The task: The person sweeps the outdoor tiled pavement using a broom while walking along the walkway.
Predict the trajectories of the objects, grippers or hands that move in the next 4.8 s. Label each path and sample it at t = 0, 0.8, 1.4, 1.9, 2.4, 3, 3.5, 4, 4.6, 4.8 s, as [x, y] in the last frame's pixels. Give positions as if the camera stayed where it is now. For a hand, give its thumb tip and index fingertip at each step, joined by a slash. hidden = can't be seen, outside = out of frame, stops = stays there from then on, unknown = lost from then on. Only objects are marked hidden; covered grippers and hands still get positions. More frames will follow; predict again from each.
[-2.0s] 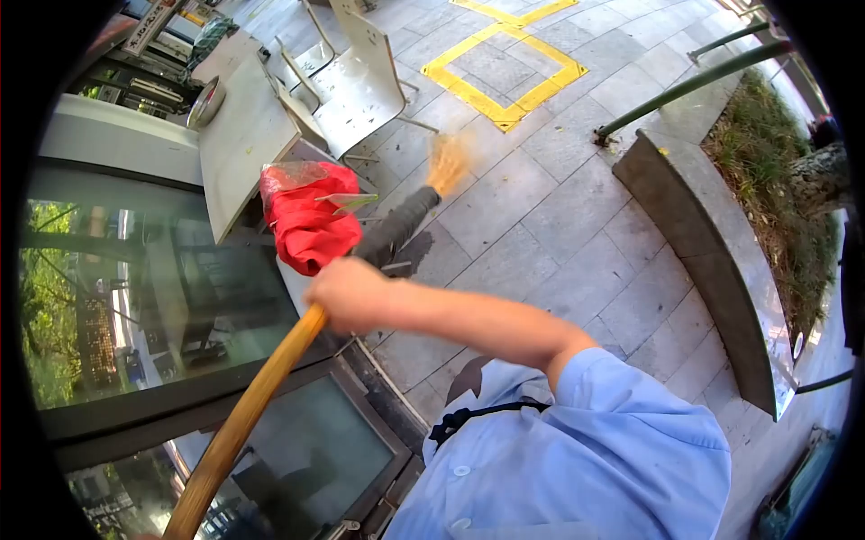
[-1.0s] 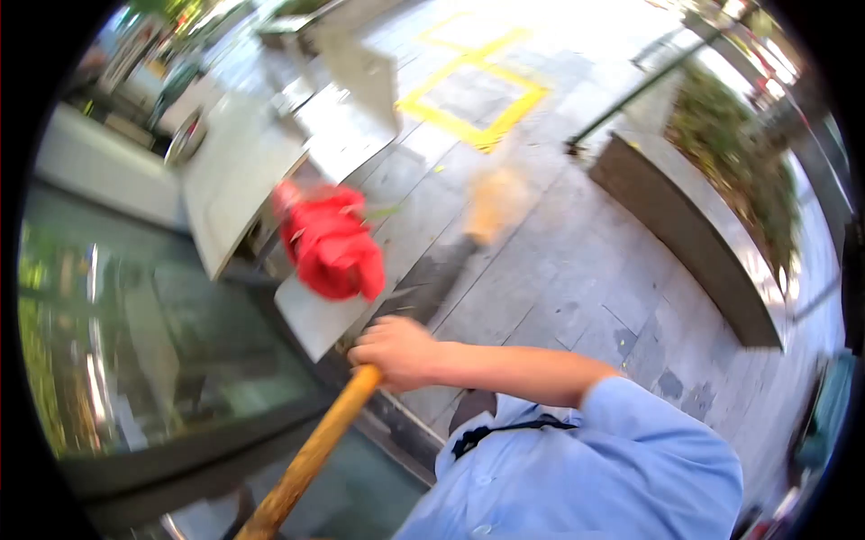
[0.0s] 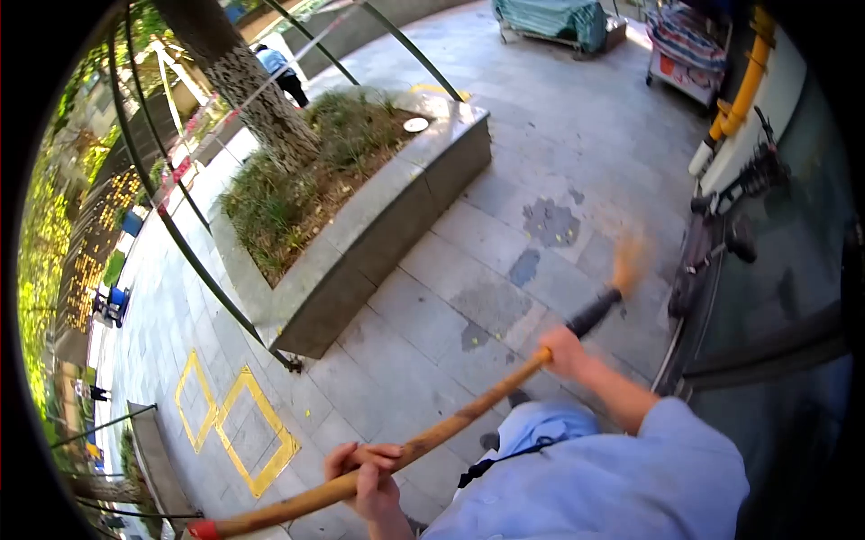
straw broom with wooden handle: [507, 385] [505, 115] [533, 148] [522, 78] [589, 121] [583, 61] [618, 84] [572, 34] [618, 58] [595, 38]
left hand: [368, 465]/[348, 440] [419, 88]/[413, 80] [504, 98]/[507, 95] [495, 51]/[488, 52] [561, 64]/[562, 71] [556, 9]/[556, 15] [601, 51]/[602, 51] [549, 10]/[548, 9] [606, 32]/[606, 32] [605, 15]/[604, 16]
right hand: [539, 357]/[547, 355] [489, 140]/[498, 143] [557, 187]/[564, 188] [511, 98]/[518, 101] [610, 161]/[617, 162] [573, 75]/[577, 75] [629, 113]/[633, 114] [569, 47]/[571, 45] [627, 82]/[628, 81] [589, 59]/[589, 57]

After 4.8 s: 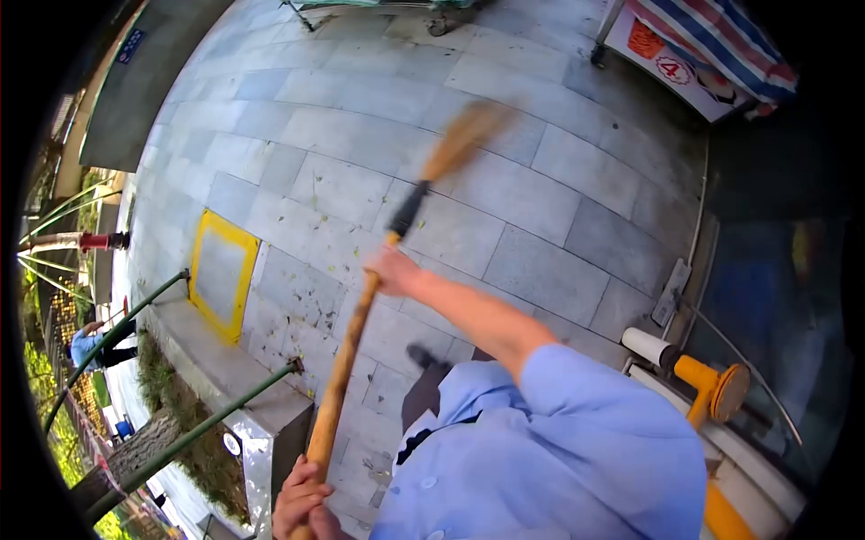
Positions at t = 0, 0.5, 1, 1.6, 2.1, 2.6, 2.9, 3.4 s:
straw broom with wooden handle: [364, 308] [461, 148] [516, 54] [489, 3] outside outside outside outside
left hand: [316, 493]/[315, 485] [245, 236]/[245, 237] [457, 14]/[454, 22] outside outside outside unknown
right hand: [387, 285]/[385, 279] [499, 164]/[503, 161] [527, 92]/[530, 87] [509, 28]/[509, 25] outside [519, 45]/[521, 39] [445, 62]/[451, 55] [371, 38]/[378, 32]

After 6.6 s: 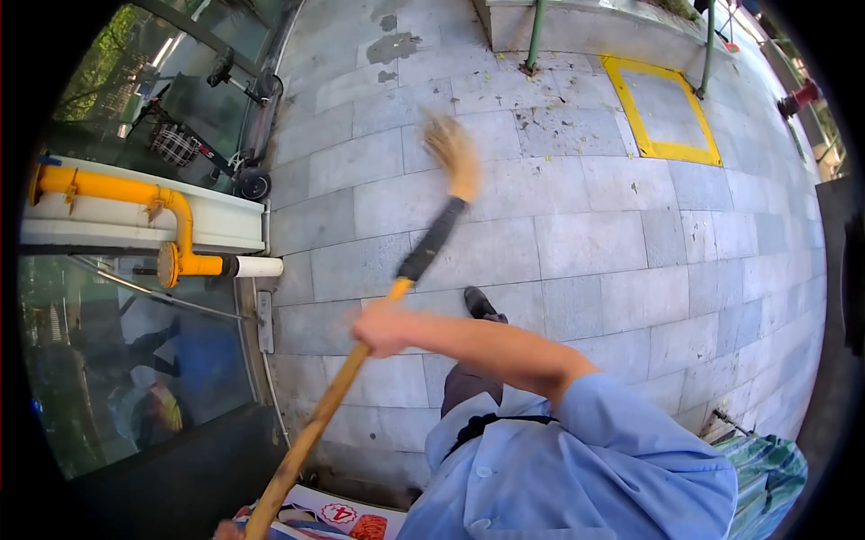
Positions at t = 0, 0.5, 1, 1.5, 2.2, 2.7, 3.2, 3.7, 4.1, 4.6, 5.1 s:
straw broom with wooden handle: [357, 358] [358, 241] [345, 52] [251, 86] [381, 66] [481, 39] [580, 59] outside [455, 51] [384, 131] [325, 109]
left hand: outside [102, 390]/[113, 382] [120, 76]/[139, 74] unknown
right hand: [378, 353]/[378, 345] [403, 248]/[408, 240] [376, 93]/[375, 90] [280, 111]/[281, 111] [411, 98]/[414, 93] [485, 76]/[485, 70] [597, 118]/[599, 116] [501, 35]/[502, 31] [461, 79]/[460, 76] [422, 165]/[424, 159] unknown

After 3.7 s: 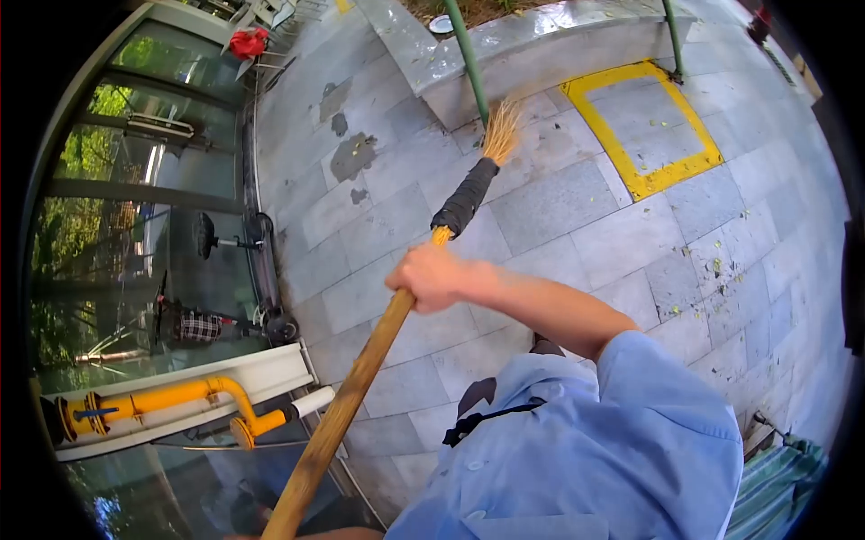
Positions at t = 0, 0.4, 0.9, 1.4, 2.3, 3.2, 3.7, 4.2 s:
straw broom with wooden handle: [396, 313] [372, 423] [361, 436] [315, 424] [247, 399] [374, 346] [517, 279] [496, 122]
left hand: outside outside [224, 510]/[229, 503] unknown
right hand: [414, 297]/[413, 290] [391, 409]/[390, 400] [401, 413]/[401, 406] unknown

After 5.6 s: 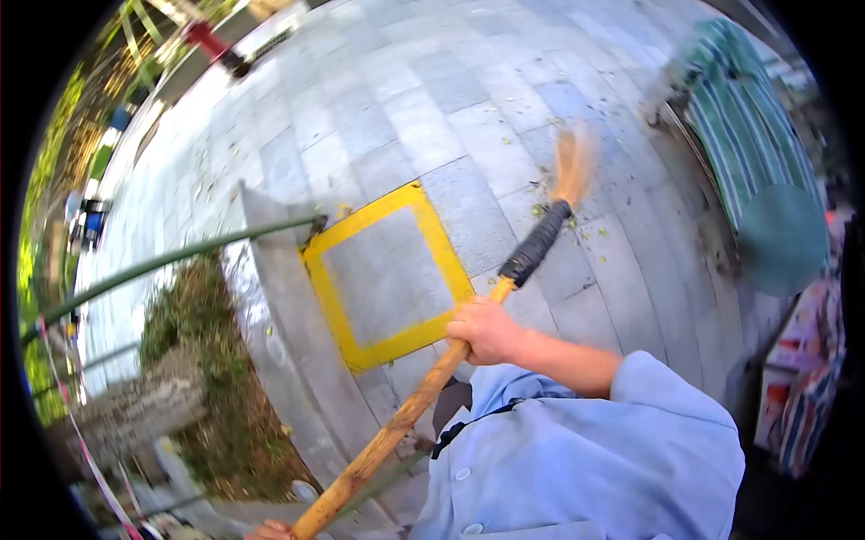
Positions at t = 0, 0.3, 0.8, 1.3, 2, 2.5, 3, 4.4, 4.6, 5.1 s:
straw broom with wooden handle: [449, 360] [495, 378] [474, 346] [363, 294] [237, 283] [470, 276] [414, 127] [607, 56] [577, 7] outside
left hand: outside [340, 371]/[347, 351] [331, 348]/[335, 349] [96, 385]/[110, 393] [86, 407]/[97, 412] [348, 240]/[352, 242] [99, 196]/[115, 210] outside outside outside
right hand: [460, 346]/[463, 342] [546, 372]/[555, 379] [480, 349]/[489, 350] [379, 310]/[382, 301] [262, 280]/[263, 274] [516, 294]/[521, 291] [419, 144]/[423, 138] [590, 97]/[592, 93] [557, 33]/[563, 33] [566, 25]/[571, 24]

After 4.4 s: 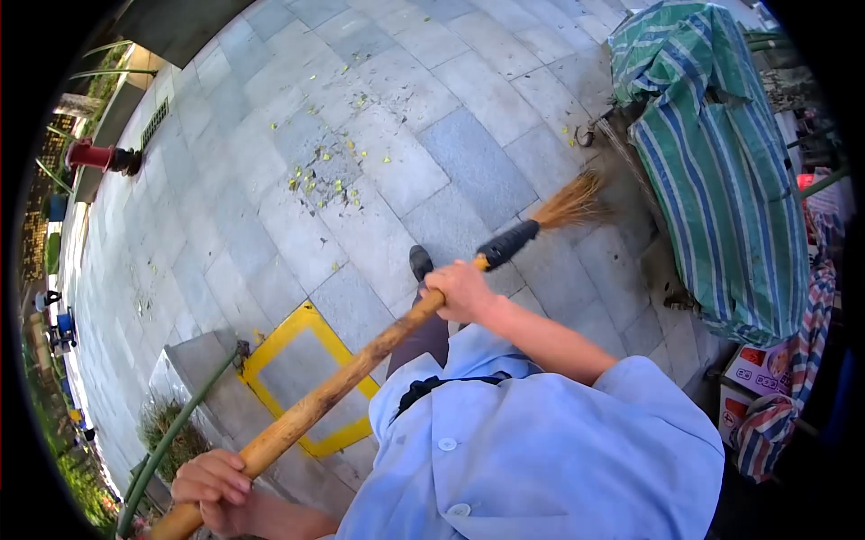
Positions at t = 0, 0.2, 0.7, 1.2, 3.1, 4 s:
straw broom with wooden handle: [412, 320] [348, 186] [349, 82] outside outside outside
left hand: [199, 501]/[207, 496] [131, 459]/[142, 457] [98, 126]/[110, 133] unknown
right hand: [428, 297]/[431, 291] [359, 194]/[368, 189] [391, 128]/[399, 124] outside outside outside

